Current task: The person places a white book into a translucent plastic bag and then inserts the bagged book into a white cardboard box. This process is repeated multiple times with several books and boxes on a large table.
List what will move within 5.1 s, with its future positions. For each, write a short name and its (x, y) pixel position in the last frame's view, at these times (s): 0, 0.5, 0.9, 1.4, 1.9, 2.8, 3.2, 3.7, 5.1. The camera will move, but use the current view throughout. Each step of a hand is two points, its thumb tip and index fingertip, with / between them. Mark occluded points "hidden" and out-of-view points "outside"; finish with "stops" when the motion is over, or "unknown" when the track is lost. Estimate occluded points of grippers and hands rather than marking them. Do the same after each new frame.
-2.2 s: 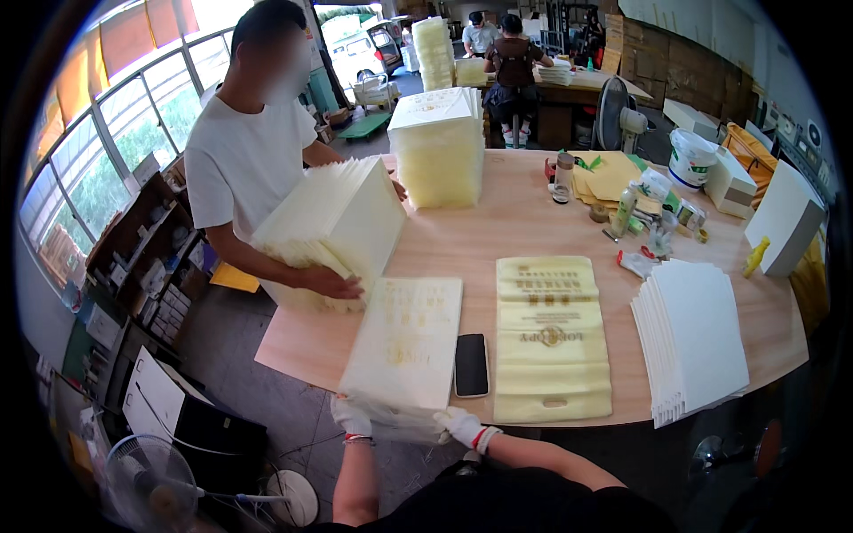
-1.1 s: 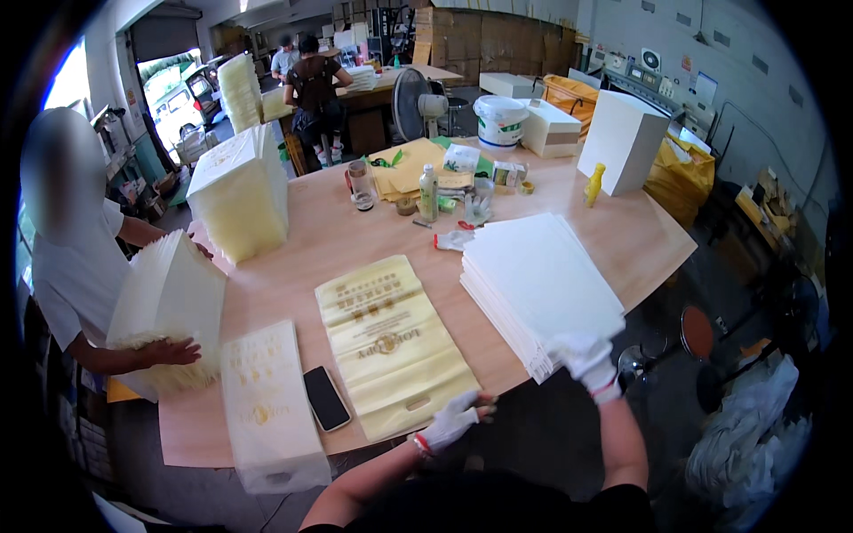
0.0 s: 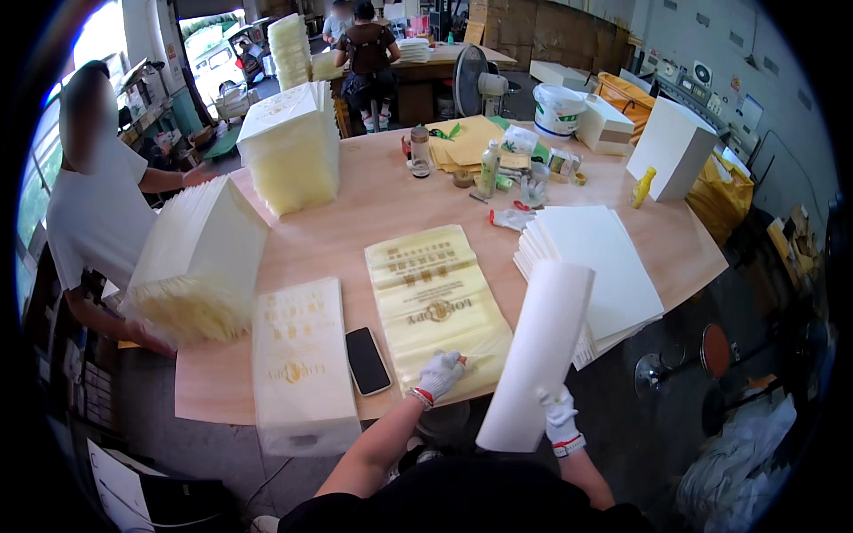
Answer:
white cardboard sheet: (538, 354) (511, 330) (525, 360) (467, 358) (461, 369) (449, 363) (457, 372) (469, 379) (465, 358)
translucent printed plastic bag: (436, 310) (431, 301) (448, 305) (451, 296) (446, 322) (437, 326) (441, 321) (453, 322) (464, 365)
left hand: (464, 360)/(457, 363) (421, 306)/(422, 311) (467, 307)/(467, 300) (483, 366)/(492, 349) (409, 379)/(406, 371) (409, 386)/(401, 383) (407, 300)/(401, 304) (419, 293)/(419, 297) (429, 435)/(428, 429)
right hand: (539, 391)/(538, 379) (518, 363)/(517, 351) (544, 400)/(552, 386) (509, 326)/(515, 306) (518, 370)/(517, 334) (498, 383)/(509, 351) (512, 374)/(516, 350) (526, 379)/(533, 354) (526, 433)/(517, 413)

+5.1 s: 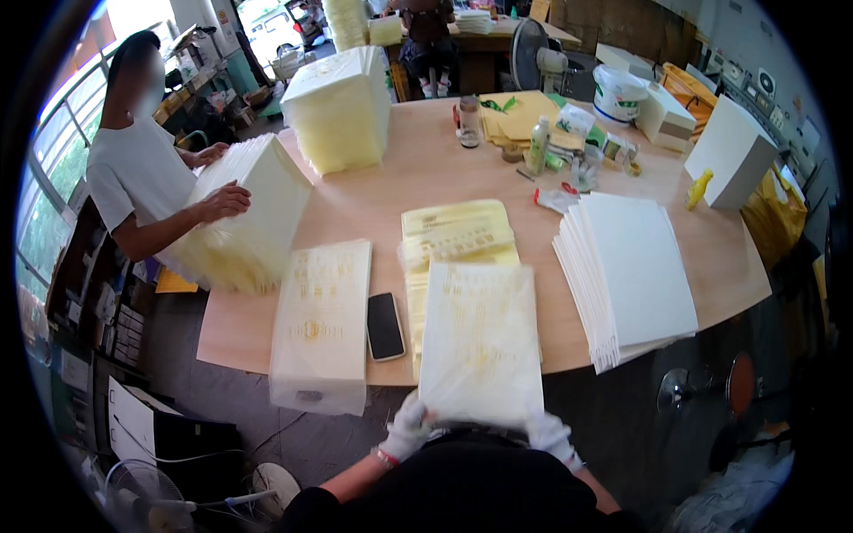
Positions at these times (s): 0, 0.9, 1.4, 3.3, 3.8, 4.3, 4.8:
white cardboard sheet: (481, 340) (487, 325) (495, 333) (323, 313) stops
translucent printed plastic bag: (480, 346) (486, 344) (494, 352) (322, 326) stops
white cardboard sheet: (640, 266) (640, 266) (640, 266) (649, 270) (594, 347) (571, 356) (525, 313)
left hand: (432, 411)/(433, 405) (411, 386)/(416, 394) (437, 338)/(439, 350) (562, 371)/(567, 370) (533, 424)/(538, 373) (484, 347)/(479, 344) (439, 280)/(446, 279)
right hand: (531, 429)/(527, 406) (535, 392)/(531, 385) (542, 407)/(535, 401) (628, 331)/(628, 329) (580, 394)/(580, 377) (562, 393)/(569, 381) (531, 343)/(531, 331)

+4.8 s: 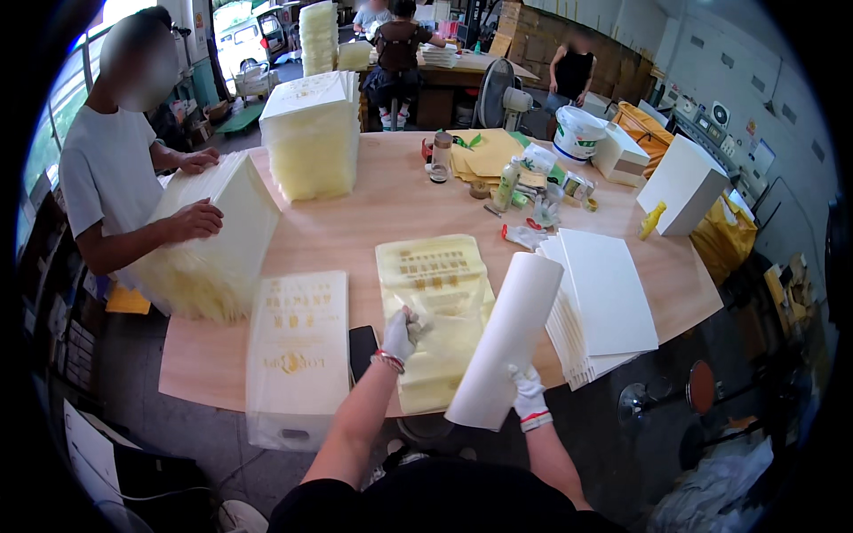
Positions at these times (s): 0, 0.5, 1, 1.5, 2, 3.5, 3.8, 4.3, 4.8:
white cardboard sheet: (507, 341) (508, 366) (462, 376) (458, 385) (452, 355) (299, 347) stops
translucent printed plastic bag: (437, 317) (480, 318) (458, 323) (459, 353) (457, 369) (298, 361) stops
white cardboard sheet: (606, 290) (606, 290) (606, 290) (606, 290) (606, 290) (610, 299) (570, 372) (566, 372) (505, 361)
left hand: (414, 313)/(421, 312) (520, 357)/(527, 338) (419, 341)/(418, 326) (414, 433)/(410, 421) (406, 447)/(410, 445) (514, 403)/(519, 397) (520, 411)/(527, 390) (472, 389)/(464, 380) (465, 363)/(457, 369)
right hand: (511, 368)/(508, 358) (516, 393)/(523, 384) (512, 343)/(517, 319) (515, 415)/(526, 383) (522, 442)/(518, 428) (584, 357)/(588, 350) (587, 404)/(577, 398) (551, 408)/(558, 397) (519, 391)/(504, 373)

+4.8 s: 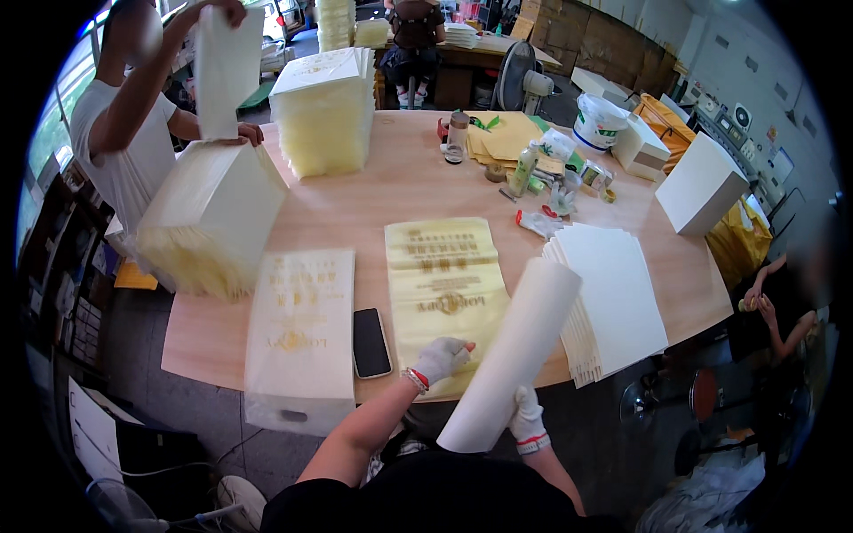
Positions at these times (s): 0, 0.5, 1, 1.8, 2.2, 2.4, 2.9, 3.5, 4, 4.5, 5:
white cardboard sheet: (512, 354) (534, 344) (480, 351) (464, 374) (461, 342) (462, 345) (302, 317) stops
translucent printed plastic bag: (446, 304) (449, 303) (480, 307) (464, 366) (460, 357) (462, 361) (302, 334) stops
white cardboard sheet: (613, 292) (613, 292) (613, 292) (613, 292) (613, 292) (613, 292) (613, 292) (623, 296) (579, 375) (559, 372) (498, 355)
left hand: (471, 351)/(462, 356) (453, 296)/(454, 294) (509, 364)/(514, 343) (417, 439)/(416, 429) (404, 437)/(409, 434) (411, 428)/(413, 428) (246, 396)/(250, 394) (405, 429)/(408, 426) (524, 407)/(530, 393) (483, 391)/(475, 378) (465, 357)/(460, 356)
right hand: (524, 386)/(510, 365) (530, 386)/(535, 371) (521, 358)/(534, 341) (515, 427)/(526, 395) (521, 434)/(521, 416) (507, 401)/(497, 394) (345, 407)/(345, 405) (601, 366)/(623, 334) (588, 413)/(587, 406) (544, 407)/(549, 398) (511, 385)/(500, 367)

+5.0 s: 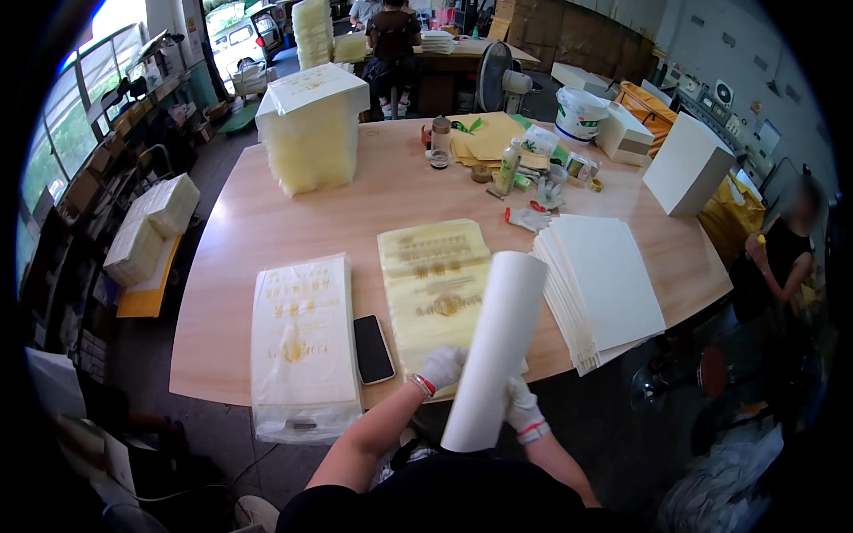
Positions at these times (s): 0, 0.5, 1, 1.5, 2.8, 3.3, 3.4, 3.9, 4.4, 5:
white cardboard sheet: (496, 350) (518, 342) (469, 353) (457, 376) (459, 370) (441, 341) (395, 319) (302, 334) stops
translucent printed plastic bag: (443, 304) (437, 295) (459, 296) (448, 315) (460, 380) (441, 355) (394, 337) (302, 348) stops
white cardboard sheet: (608, 278) (608, 278) (608, 278) (608, 278) (608, 278) (608, 278) (608, 278) (608, 278) (613, 280) (580, 368)
left hand: (466, 356)/(461, 356) (450, 299)/(452, 294) (491, 359)/(495, 339) (407, 360)/(405, 354) (420, 450)/(425, 433) (396, 425)/(397, 426) (347, 425)/(349, 428) (268, 441)/(270, 442) (468, 402)/(471, 399) (536, 424)/(532, 385)
right hand: (512, 379)/(500, 362) (534, 387)/(536, 378) (520, 335)/(535, 316) (514, 362)/(517, 327) (511, 444)/(509, 418) (487, 399)/(481, 391) (450, 391)/(444, 382) (390, 417)/(385, 413) (605, 337)/(615, 315) (583, 394)/(574, 388)

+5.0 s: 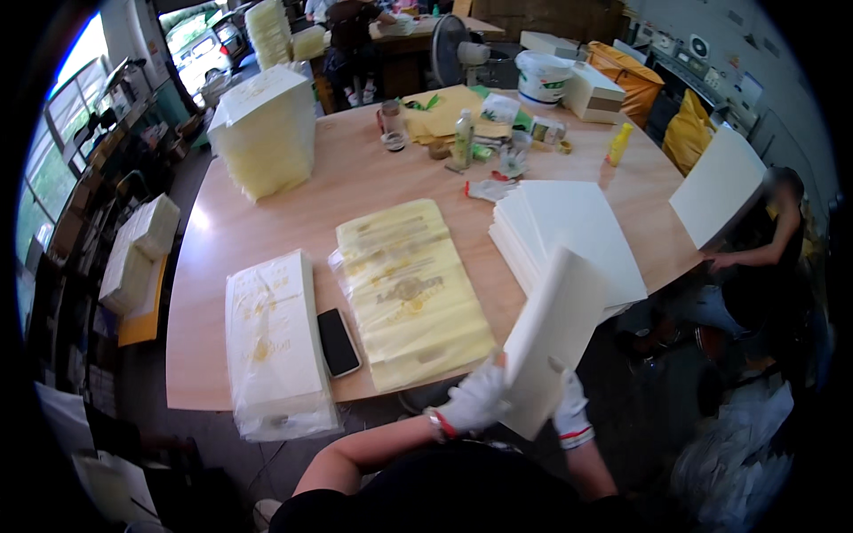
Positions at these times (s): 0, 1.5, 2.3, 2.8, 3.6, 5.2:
white cardboard sheet: (552, 342) (484, 343) (436, 355) (426, 345) (440, 355) (279, 338)
translucent printed plastic bag: (411, 292) (423, 294) (422, 313) (415, 306) (432, 335) (280, 351)
left hand: (507, 406)/(500, 365) (501, 335)/(503, 319) (387, 380)/(374, 365) (406, 375)/(399, 368) (390, 404)/(386, 400) (341, 441)/(341, 441)
right hand: (558, 370)/(549, 364) (498, 367)/(509, 356) (498, 362)/(502, 324) (484, 385)/(507, 349) (506, 399)/(512, 387) (558, 310)/(568, 275)

